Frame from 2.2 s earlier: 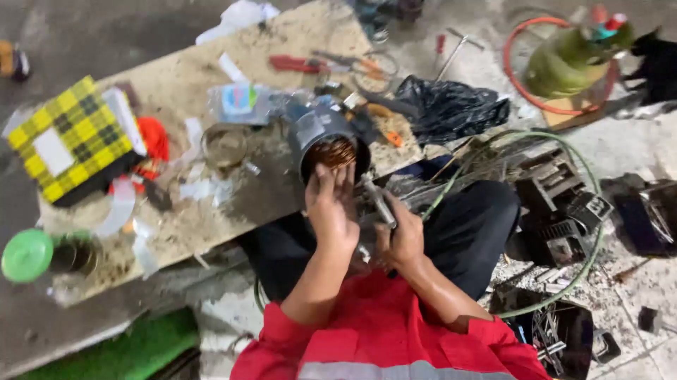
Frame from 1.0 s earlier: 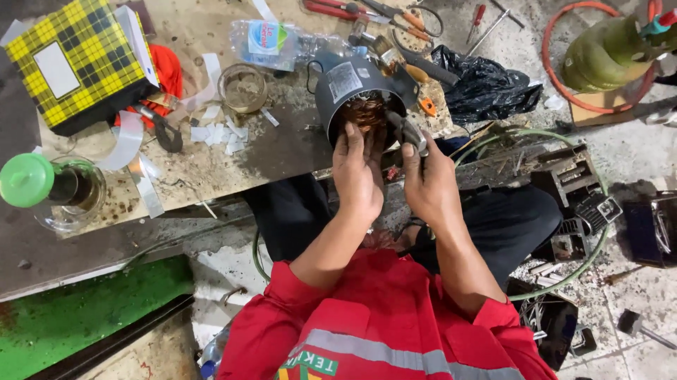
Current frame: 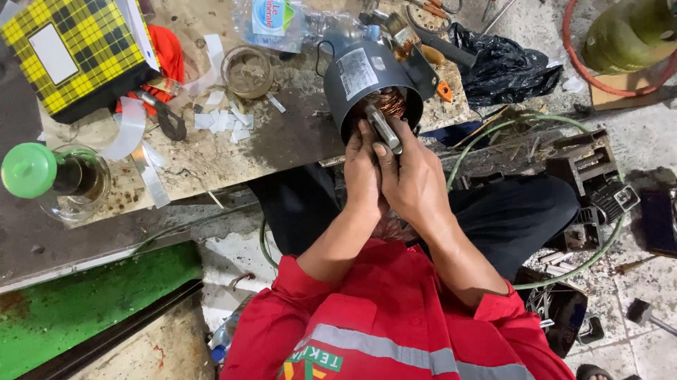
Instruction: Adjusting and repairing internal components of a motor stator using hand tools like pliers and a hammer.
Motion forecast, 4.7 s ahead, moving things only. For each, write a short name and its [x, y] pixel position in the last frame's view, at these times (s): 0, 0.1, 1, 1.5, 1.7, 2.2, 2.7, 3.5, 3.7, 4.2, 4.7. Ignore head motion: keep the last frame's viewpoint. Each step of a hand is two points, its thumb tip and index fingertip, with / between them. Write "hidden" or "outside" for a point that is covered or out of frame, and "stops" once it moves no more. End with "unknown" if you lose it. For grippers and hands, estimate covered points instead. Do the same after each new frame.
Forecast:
dark gray motor stator with copper windings: [371, 90] [371, 89] [379, 89] [394, 85] [396, 87] [397, 93] [395, 102] [392, 111] stops
silver metal pliers-like tool: [383, 128] [382, 129] [422, 137] [424, 144] [413, 149] [401, 152] [421, 175] [420, 175] [419, 173] [421, 170] [433, 174]
left hand: [362, 120]/[380, 126] [365, 121]/[382, 126] [361, 119]/[375, 117] [384, 120]/[394, 120] [394, 116]/[398, 115] [392, 125]/[395, 125] [394, 127]/[394, 115] [387, 126]/[384, 105] [388, 128]/[385, 106] [391, 132]/[393, 123] [406, 153]/[379, 124]
right hand: [375, 143]/[376, 118] [374, 145]/[377, 119] [428, 146]/[408, 128] [421, 157]/[415, 135] [410, 162]/[412, 141] [392, 168]/[400, 148] [418, 194]/[422, 165] [414, 196]/[421, 166] [413, 194]/[420, 164] [415, 190]/[418, 160] [429, 195]/[423, 162]

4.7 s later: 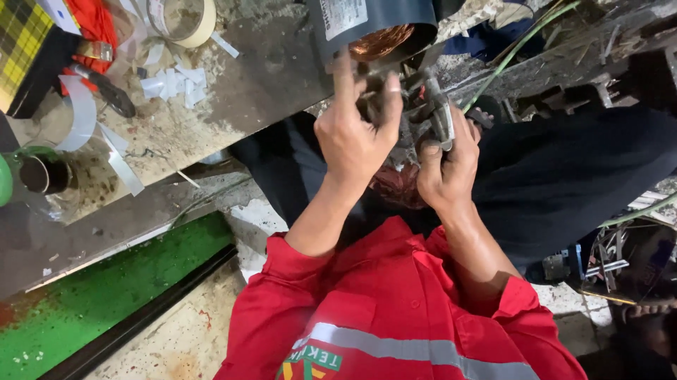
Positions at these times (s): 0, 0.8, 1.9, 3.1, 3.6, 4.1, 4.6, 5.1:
silver metal pliers-like tool: [439, 111] [431, 111] [439, 104] [450, 99] [450, 103] [448, 103] [417, 87] [415, 73]
left hand: [396, 86]/[349, 49] [375, 74]/[358, 53] [414, 117]/[411, 89] [352, 101]/[372, 42] [346, 83]/[355, 48] [349, 60]/[362, 41] [360, 71]/[363, 72] [361, 55]/[376, 57]
right hand: [431, 145]/[426, 94] [422, 147]/[429, 98] [436, 144]/[425, 94] [443, 133]/[436, 88] [445, 133]/[429, 100] [443, 134]/[428, 100] [411, 128]/[419, 73] [405, 110]/[414, 51]

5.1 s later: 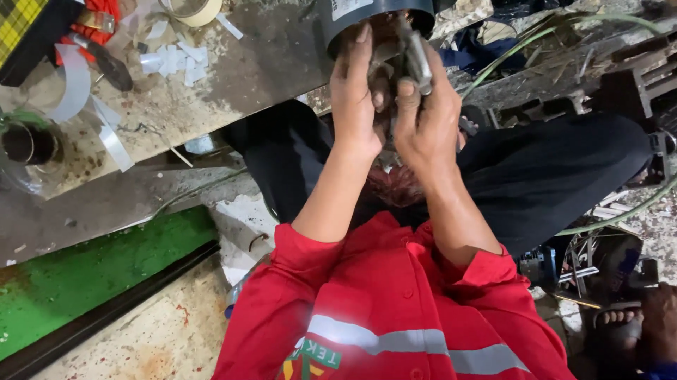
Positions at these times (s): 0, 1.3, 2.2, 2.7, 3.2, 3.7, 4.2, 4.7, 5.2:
silver metal pliers-like tool: [416, 56] [405, 90] [423, 75] [430, 69] [433, 72] [433, 61] [416, 68] [416, 74] [413, 78]
left hand: [366, 38]/[379, 43] [363, 62]/[379, 56] [386, 51]/[393, 63] [392, 39]/[395, 54] [394, 33]/[391, 39] [383, 40]/[389, 49] [393, 45]/[398, 59] [386, 47]/[388, 47] [375, 52]/[389, 58]
right hand: [405, 88]/[415, 39] [401, 116]/[402, 73] [417, 102]/[421, 60] [431, 95]/[419, 60] [439, 97]/[422, 62] [441, 81]/[418, 53] [405, 94]/[421, 53] [409, 97]/[424, 61] [405, 102]/[415, 66]

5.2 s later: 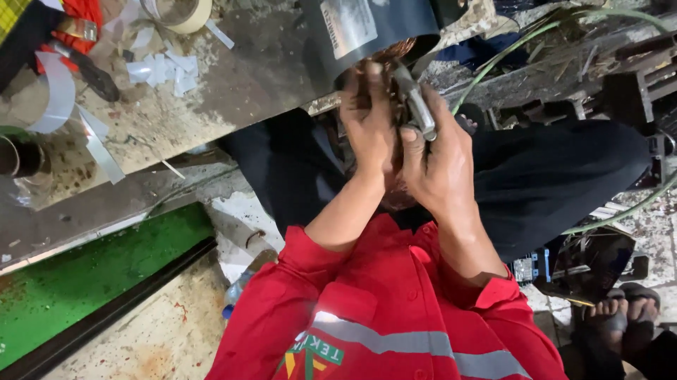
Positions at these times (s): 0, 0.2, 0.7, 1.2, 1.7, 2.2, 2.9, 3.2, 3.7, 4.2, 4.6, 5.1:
dark gray motor stator with copper windings: [372, 32] [370, 36] [368, 36] [372, 41] [377, 44] [380, 41] [389, 43] [383, 39] [383, 44] [363, 2] outside [307, 11]
silver metal pliers-like tool: [415, 102] [393, 108] [408, 106] [411, 109] [466, 85] [458, 63] [464, 56] [458, 54] [462, 55] [500, 66] hidden hidden
left hand: [375, 72]/[390, 76] [355, 80]/[366, 71] [351, 80]/[362, 66] [371, 77]/[384, 78] [378, 78]/[392, 89] [375, 76]/[385, 65] [400, 73]/[397, 60] [382, 77]/[380, 54] [383, 78]/[386, 58] [346, 114]/[331, 102] [365, 65]/outside [343, 63]/outside
right hand: [406, 131]/[417, 87] [386, 133]/[400, 89] [399, 129]/[408, 90] [406, 136]/[411, 95] [426, 87]/[443, 66] [404, 69]/[465, 33] [408, 64]/[440, 26] [404, 60]/[444, 20] [414, 62]/[451, 22] [496, 49]/[513, 50] [519, 29]/[545, 25] [389, 22]/outside

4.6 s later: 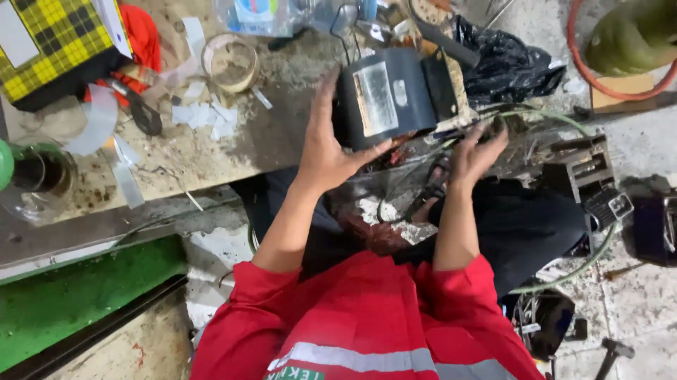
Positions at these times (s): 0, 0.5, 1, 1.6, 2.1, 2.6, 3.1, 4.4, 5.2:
dark gray motor stator with copper windings: [389, 95] [355, 101] [337, 87] [377, 97] [376, 109] [381, 116] [385, 120] [380, 121] [369, 116]
left hand: [387, 139]/[337, 71] [379, 139]/[332, 64] [374, 118]/[388, 68] [406, 134]/[399, 67] [367, 126]/[367, 103] [373, 129]/[368, 102] [372, 123]/[369, 104] [369, 137]/[360, 110] [357, 152]/[312, 95]
right hand: [485, 124]/[503, 124] [410, 116]/[397, 96] [383, 139]/[373, 105] [403, 131]/[410, 123] [385, 116]/[404, 124] [390, 122]/[414, 105] [394, 129]/[433, 122] [380, 150]/[387, 134] [376, 150]/[383, 138]

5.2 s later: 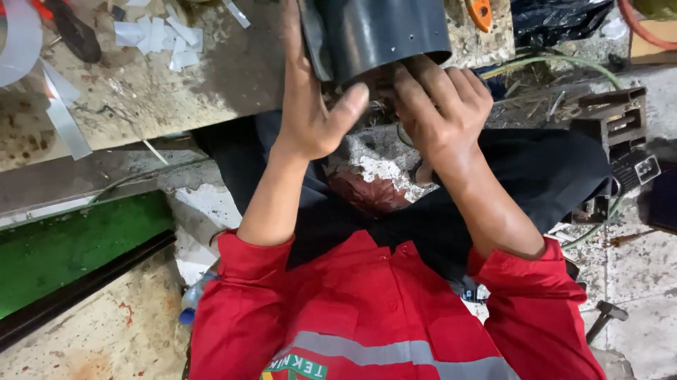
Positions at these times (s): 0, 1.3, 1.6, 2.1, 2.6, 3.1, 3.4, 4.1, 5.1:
dark gray motor stator with copper windings: [379, 35] [376, 23] [378, 21] [380, 25] [380, 28] [349, 22] [353, 20] [378, 8] [380, 16]
left hand: [360, 91]/outside [328, 35]/outside [329, 32]/outside [330, 36]/outside [328, 41]/outside [380, 98]/outside [378, 85]/outside [401, 88]/outside [373, 78]/outside
right hand: [387, 87]/[397, 71] [397, 89]/[378, 72] [399, 89]/[379, 76] [410, 81]/[392, 94] [405, 73]/[410, 91] outside [424, 5]/outside outside [440, 147]/[455, 110]

